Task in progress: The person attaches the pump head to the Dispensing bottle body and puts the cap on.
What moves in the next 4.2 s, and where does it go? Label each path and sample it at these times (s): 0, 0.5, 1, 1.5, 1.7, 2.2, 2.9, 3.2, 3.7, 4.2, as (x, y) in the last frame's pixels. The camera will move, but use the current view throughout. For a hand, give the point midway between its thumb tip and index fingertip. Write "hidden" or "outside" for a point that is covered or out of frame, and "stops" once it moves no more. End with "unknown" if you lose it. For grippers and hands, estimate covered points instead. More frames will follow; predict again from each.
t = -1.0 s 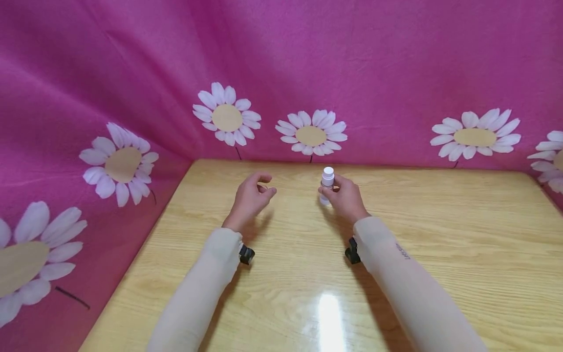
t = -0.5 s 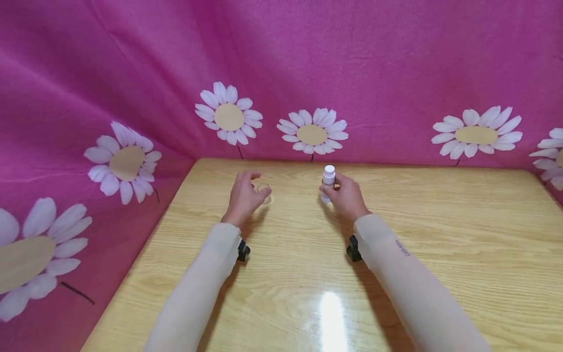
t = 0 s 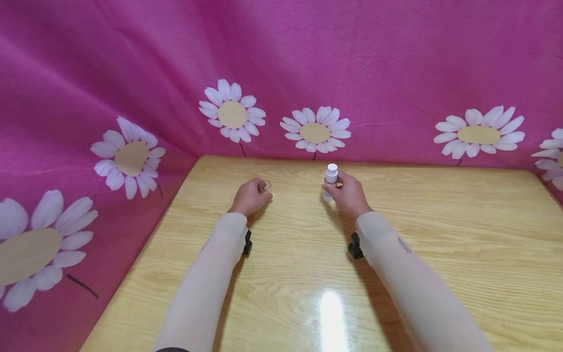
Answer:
clear plastic cap: (267, 190) (266, 190) (266, 190) (266, 187) (267, 183) (273, 179) (299, 167) (310, 158) (321, 156) (328, 157)
left hand: (273, 189) (273, 190) (273, 189) (272, 183) (274, 182) (280, 178) (304, 168) (315, 158) (324, 154) (333, 157)

